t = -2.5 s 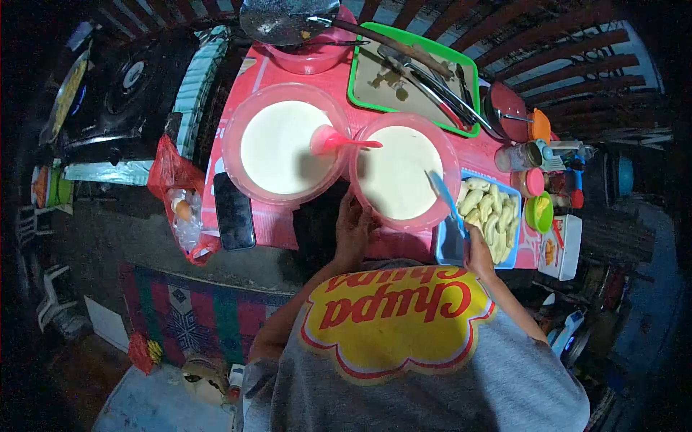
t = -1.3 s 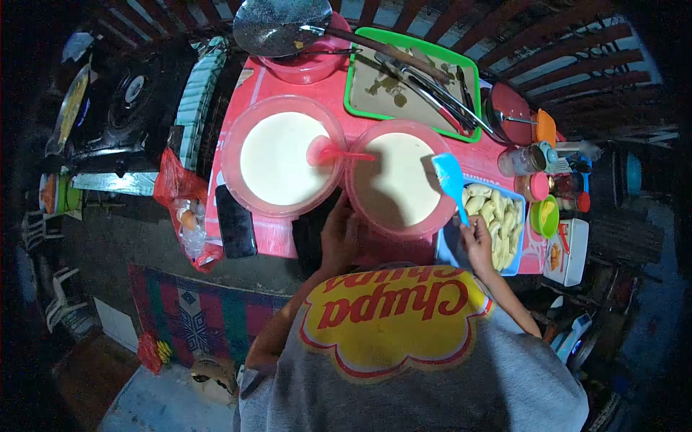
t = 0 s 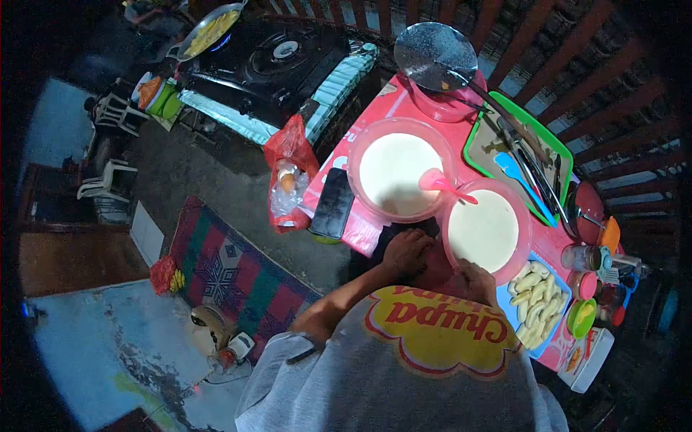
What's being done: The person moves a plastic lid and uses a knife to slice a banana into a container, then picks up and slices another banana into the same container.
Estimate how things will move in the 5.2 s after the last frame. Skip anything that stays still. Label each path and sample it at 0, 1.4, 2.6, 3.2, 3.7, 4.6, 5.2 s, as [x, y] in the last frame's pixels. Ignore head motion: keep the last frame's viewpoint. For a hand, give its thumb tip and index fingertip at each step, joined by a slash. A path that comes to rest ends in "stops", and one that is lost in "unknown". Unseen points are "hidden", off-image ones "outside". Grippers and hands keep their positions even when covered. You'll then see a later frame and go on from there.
black cloth: [402, 240] [416, 241] [414, 267] [422, 266] [410, 259] stops
left hand: [427, 251]/[430, 244] [400, 253]/[405, 247] [403, 274]/[421, 270] [426, 273]/[435, 270] [491, 309]/[504, 304] [520, 316]/[520, 309] [479, 338]/[480, 335]
right hand: [461, 274]/[460, 268] [426, 259]/[431, 249] [406, 299]/[413, 294] [341, 371]/[341, 370] [425, 364]/[422, 364] [559, 340]/[559, 340] [574, 322]/[573, 319]

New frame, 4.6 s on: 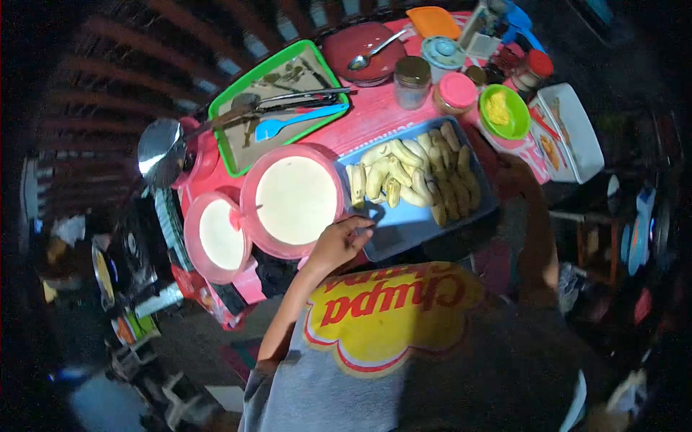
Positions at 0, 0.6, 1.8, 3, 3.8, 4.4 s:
pink plastic ladle: [238, 219] [238, 219] [217, 295] hidden [226, 256] [226, 256]
left hand: [368, 234]/[369, 225] [377, 277]/[379, 271] [380, 362]/[382, 360] [443, 351]/[446, 345] [405, 347]/[405, 337] [367, 372]/[369, 369]
right hand: [498, 165]/[501, 163] [477, 142]/[476, 138] [234, 342]/[227, 343] [294, 336]/[292, 337] [325, 302]/[318, 297] [297, 337]/[292, 329]

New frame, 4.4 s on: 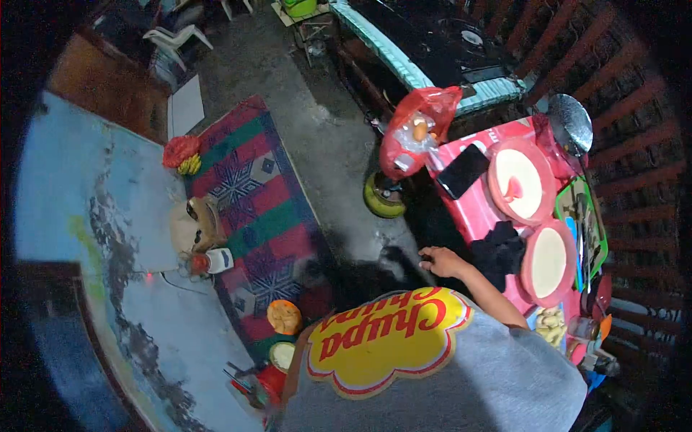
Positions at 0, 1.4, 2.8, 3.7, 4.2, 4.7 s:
clear rectangular plastic lid: hidden hidden hidden [304, 144] [512, 258] [536, 240]
left hand: [319, 322]/[316, 319] [287, 167]/[286, 172] [287, 189]/[285, 192] [268, 191]/[276, 186] [473, 256]/[474, 251] [491, 254]/[489, 246]
right hand: [421, 265]/[422, 254] [384, 64]/[382, 64] [380, 72]/[376, 71] [319, 199]/[335, 182] [531, 307]/[533, 301] [555, 271]/[564, 264]

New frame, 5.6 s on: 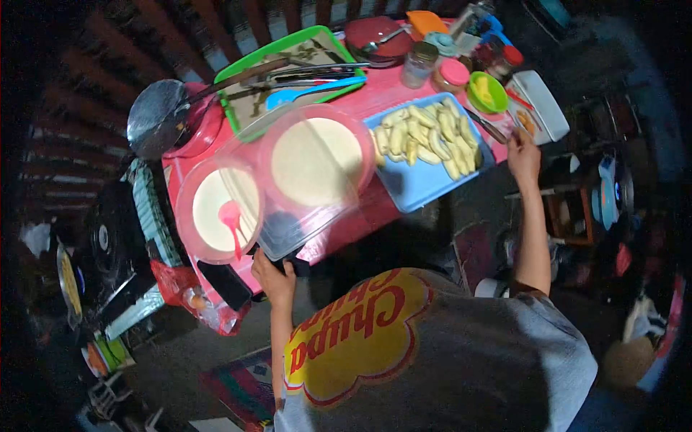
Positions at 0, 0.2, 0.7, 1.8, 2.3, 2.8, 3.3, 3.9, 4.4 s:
kitchen knife with brown handle: [487, 125] [487, 125] [487, 125] [483, 90] [296, 117] [293, 129] [279, 162] [262, 183] [266, 184]
peeled banana: hidden hidden hidden [372, 133] [270, 183] [248, 184] [244, 177] [236, 180] [237, 176]
left hand: [285, 263]/[261, 248] [285, 269]/[256, 252] [392, 181]/[382, 171] [391, 153]/[363, 152] [271, 193]/[262, 167] [228, 171]/[226, 162] [217, 165]/[229, 153] [207, 169]/[219, 157] [207, 166]/[217, 152]
right hand: [512, 138]/[513, 130] [500, 159]/[502, 154] [503, 137]/[501, 127] [463, 127]/[459, 126] [300, 174]/[297, 157] [289, 160]/[285, 148] [290, 182]/[278, 176] [282, 199]/[275, 185] [286, 196]/[280, 188]

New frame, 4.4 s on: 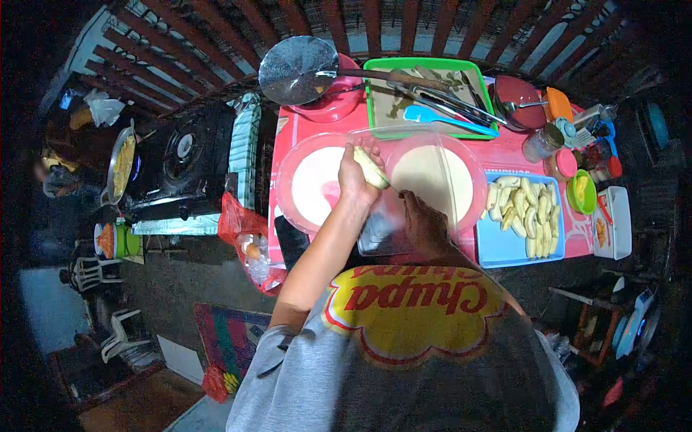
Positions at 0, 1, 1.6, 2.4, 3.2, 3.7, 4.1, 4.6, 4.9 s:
peeled banana: [371, 167] [374, 173] [374, 177] [370, 178] [362, 170] [369, 168] [375, 172] [379, 175] [384, 179]
left hand: [348, 144]/[362, 137] [355, 148]/[367, 144] [352, 153]/[368, 147] [345, 156]/[360, 148] [332, 149]/[348, 142] [338, 143]/[356, 137] [346, 147]/[363, 142] [354, 153]/[367, 147] [360, 157]/[372, 151]
right hand: [408, 208]/[405, 198] [403, 202]/[399, 186] [396, 198]/[389, 179] [388, 192]/[385, 180] [408, 208]/[401, 196] [409, 208]/[406, 197] [407, 207]/[405, 194] [403, 209]/[401, 194] [390, 204]/[396, 200]

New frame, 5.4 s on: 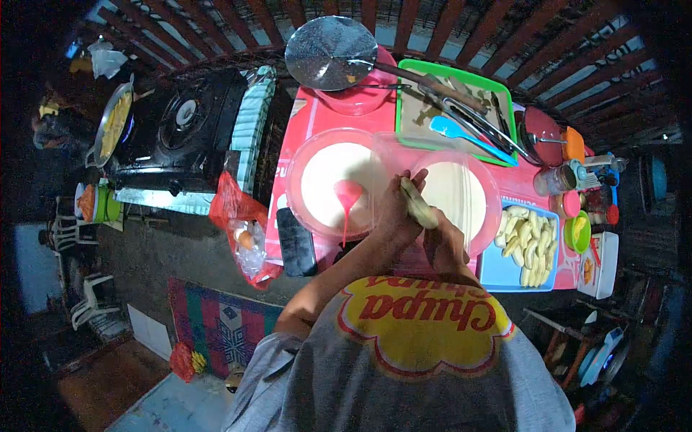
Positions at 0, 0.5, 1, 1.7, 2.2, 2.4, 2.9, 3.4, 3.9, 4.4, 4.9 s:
kitchen knife with brown handle: [428, 216] [429, 218] [428, 216] [426, 213] [435, 215] [429, 214] [431, 221] [436, 220] [447, 225] [470, 219] [484, 214]
peeled banana: [418, 203] [416, 204] [420, 203] [400, 182] [416, 185] [421, 192] [425, 200] [426, 204] [427, 204] [435, 193] [428, 206]
left hand: [399, 176]/[409, 169] [396, 177]/[408, 168] [397, 182]/[410, 173] [372, 156]/[387, 150] [392, 156]/[407, 152] [397, 163]/[412, 159] [406, 170]/[417, 169] [406, 175]/[416, 173] [406, 176]/[420, 173] [417, 176]/[429, 171] [429, 199]/[433, 191]
right hand: [416, 223]/[418, 213] [422, 224]/[422, 204] [423, 216]/[426, 203] [437, 232]/[435, 223] [443, 235]/[442, 227] [440, 236]/[439, 227] [439, 233]/[439, 224] [433, 226]/[435, 207] [431, 219]/[432, 205] [453, 209]/[454, 196] [482, 214]/[486, 208]

